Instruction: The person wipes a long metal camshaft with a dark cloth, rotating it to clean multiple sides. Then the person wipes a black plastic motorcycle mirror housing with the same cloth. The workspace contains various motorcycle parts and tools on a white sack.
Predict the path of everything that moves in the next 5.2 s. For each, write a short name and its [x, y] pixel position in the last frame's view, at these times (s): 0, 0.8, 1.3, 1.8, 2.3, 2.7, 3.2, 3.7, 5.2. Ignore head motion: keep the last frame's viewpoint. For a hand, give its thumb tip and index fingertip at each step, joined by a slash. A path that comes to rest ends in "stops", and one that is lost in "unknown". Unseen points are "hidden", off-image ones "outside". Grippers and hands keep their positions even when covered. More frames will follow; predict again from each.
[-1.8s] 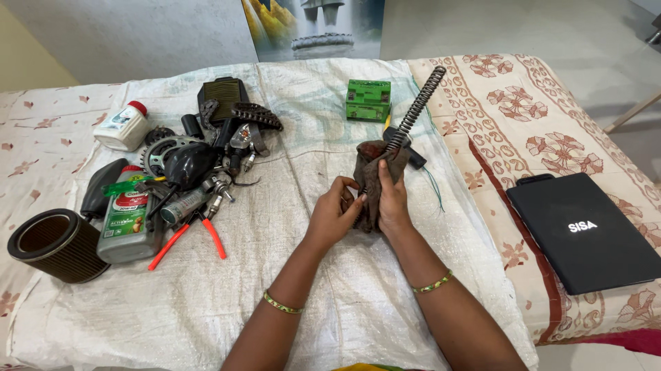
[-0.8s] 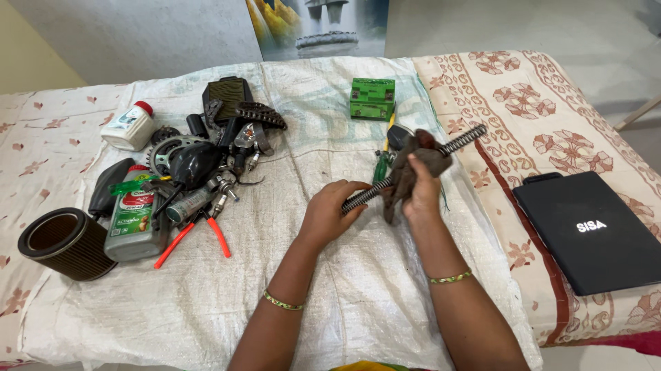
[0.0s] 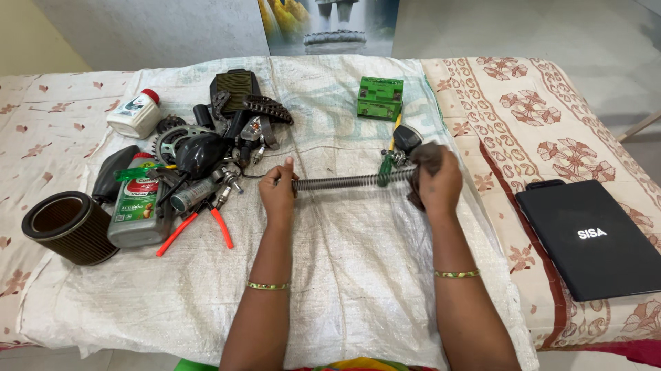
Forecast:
long metal coil spring: [362, 180] [365, 201] [350, 198] [360, 199] [331, 163] [331, 175] [312, 183] [307, 183] [314, 201]
dark brown cloth: [426, 170] [397, 139] [341, 195] [353, 195] [388, 154] [394, 162] [398, 162] [392, 168] [322, 207]
left hand: [290, 159]/[297, 177] [283, 168]/[287, 162] [266, 168]/[266, 161] [272, 166]/[273, 162] [242, 161]/[257, 153] [270, 175]/[286, 183] [264, 180]/[276, 183] [262, 178]/[271, 182] [281, 184]/[287, 191]
right hand: [424, 164]/[437, 148] [412, 132]/[417, 119] [338, 214]/[326, 181] [331, 210]/[316, 180] [362, 156]/[354, 146] [373, 161]/[363, 151] [392, 168]/[410, 139] [392, 160]/[405, 153] [308, 226]/[306, 185]

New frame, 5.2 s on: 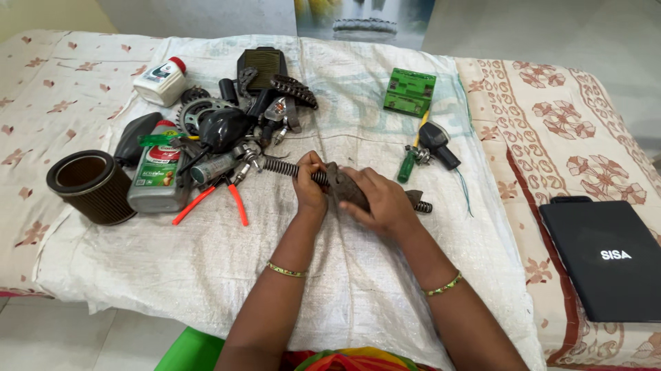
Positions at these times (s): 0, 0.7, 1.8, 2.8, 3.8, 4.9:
long metal coil spring: [346, 184] [341, 183] [329, 176] [353, 188] [444, 156] [366, 180]
dark brown cloth: [356, 191] [362, 190] [408, 174] [391, 223] [423, 188] [442, 175]
left hand: [313, 164]/[318, 172] [305, 162]/[312, 169] [286, 159]/[294, 167] [332, 150]/[341, 145] [403, 197]/[399, 171] [309, 156]/[316, 168]
right hand: [339, 208]/[344, 167] [343, 213]/[349, 165] [410, 168]/[416, 149] [373, 224]/[365, 196] [425, 163]/[436, 151] [452, 151]/[459, 137]

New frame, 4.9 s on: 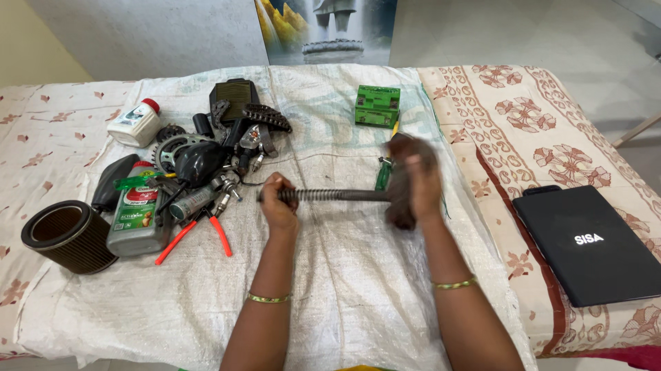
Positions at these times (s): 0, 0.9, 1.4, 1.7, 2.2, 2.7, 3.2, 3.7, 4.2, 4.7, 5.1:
long metal coil spring: [336, 195] [313, 181] [305, 195] [297, 190] [295, 181] [305, 183] [313, 181] [362, 166] [352, 164] stops
dark brown cloth: [407, 180] [392, 187] [386, 183] [386, 180] [386, 183] [388, 199] [377, 214] [384, 205] [367, 202] [286, 216] [253, 234]
left hand: [278, 179]/[286, 189] [282, 172]/[293, 173] [348, 185]/[349, 176] [335, 179]/[336, 170] [308, 169]/[319, 169] [318, 173]/[328, 178] [326, 176]/[328, 181] [348, 192]/[347, 173] [342, 191]/[343, 178] [219, 176]/[205, 167] [196, 172]/[161, 165]
right hand: [411, 156]/[418, 142] [378, 190]/[381, 168] [371, 188]/[379, 159] [376, 184]/[384, 160] [405, 161]/[395, 147] [400, 157]/[376, 162] [355, 210]/[356, 195] [360, 187]/[374, 179] [357, 178]/[365, 167] [267, 204]/[276, 179] [258, 251]/[256, 211]

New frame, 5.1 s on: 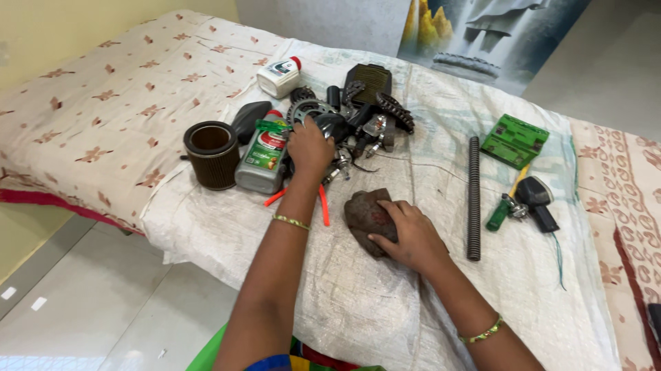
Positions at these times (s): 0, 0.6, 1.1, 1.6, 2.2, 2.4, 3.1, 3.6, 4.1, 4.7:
dark brown cloth: [372, 220] [384, 219] [480, 200] [531, 225] [532, 224] [542, 228] [527, 236] [505, 238] [485, 238] [482, 215]
glossy black motorcycle mirror with stem: [329, 128] [339, 117] [453, 160] [485, 223] [485, 222] [490, 223] [490, 225] [478, 213] [460, 198] [449, 213]
left hand: [333, 140]/[308, 122] [346, 143]/[324, 115] [463, 159]/[448, 147] [485, 227]/[487, 224] [482, 217]/[487, 214] [482, 210]/[491, 210] [480, 215]/[484, 201] [469, 200]/[478, 194] [453, 190]/[465, 194] [476, 223]/[456, 202]
right hand: [371, 237]/[382, 200] [392, 227]/[388, 201] [480, 207]/[509, 174] [533, 206]/[523, 198] [542, 203]/[534, 195] [568, 207]/[541, 191] [539, 210]/[513, 199] [528, 214]/[504, 206] [503, 208]/[481, 204] [475, 212]/[480, 193]

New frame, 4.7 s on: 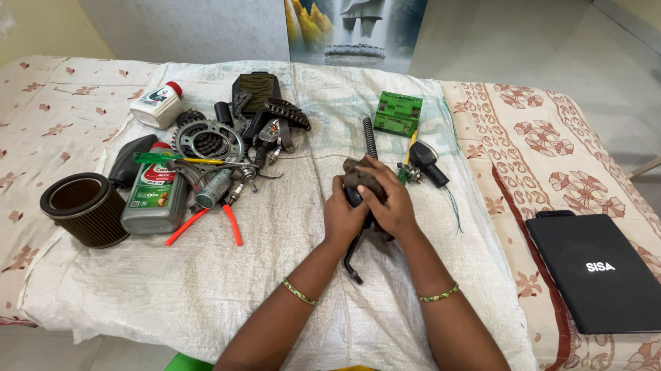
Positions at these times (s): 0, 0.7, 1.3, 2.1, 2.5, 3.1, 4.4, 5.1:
dark brown cloth: [367, 188] [356, 185] [410, 185] [400, 193] [356, 217] [375, 211] [394, 216] [368, 230]
glossy black motorcycle mirror with stem: [354, 193] [353, 177] [379, 195] [374, 186] [319, 167] [328, 166] [296, 163] [307, 166]
left hand: [370, 195]/[349, 182] [345, 186]/[344, 172] [359, 185]/[371, 182] [368, 190]/[353, 169] [318, 168]/[310, 172] [353, 185]/[349, 170] [310, 175]/[312, 163] [318, 173]/[327, 171]
right hand: [359, 187]/[360, 168] [348, 195]/[351, 175] [413, 165]/[397, 157] [407, 163]/[386, 156] [344, 206]/[341, 194] [359, 204]/[359, 205] [388, 216]/[374, 201] [352, 220]/[347, 211]

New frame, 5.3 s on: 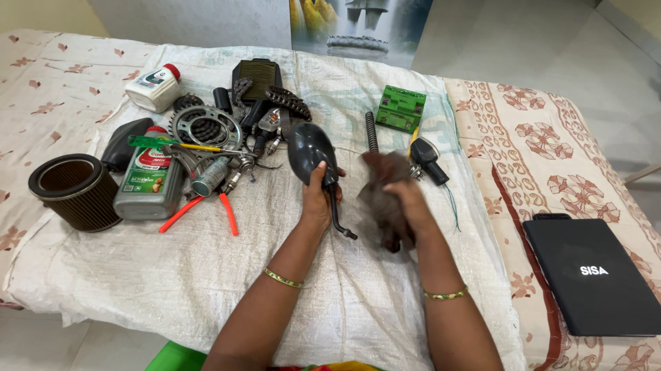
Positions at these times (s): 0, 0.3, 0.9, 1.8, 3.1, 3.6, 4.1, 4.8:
dark brown cloth: [388, 200] [398, 178] [407, 188] [416, 180] [386, 189] [402, 183] [391, 190] [420, 180]
glossy black motorcycle mirror with stem: [312, 155] [373, 180] [388, 200] [383, 183] [370, 198] [376, 187] [375, 198] [391, 190]
left hand: [322, 163]/[334, 166] [348, 167]/[379, 194] [377, 186]/[378, 218] [351, 172]/[381, 196] [359, 177]/[378, 187] [361, 172]/[384, 196] [371, 181]/[386, 189] [366, 178]/[386, 203]
right hand: [391, 185]/[388, 176] [405, 168]/[411, 150] [407, 165]/[403, 156] [425, 162]/[420, 151] [378, 193]/[368, 174] [397, 170]/[407, 152] [377, 179]/[384, 175] [426, 161]/[426, 153]

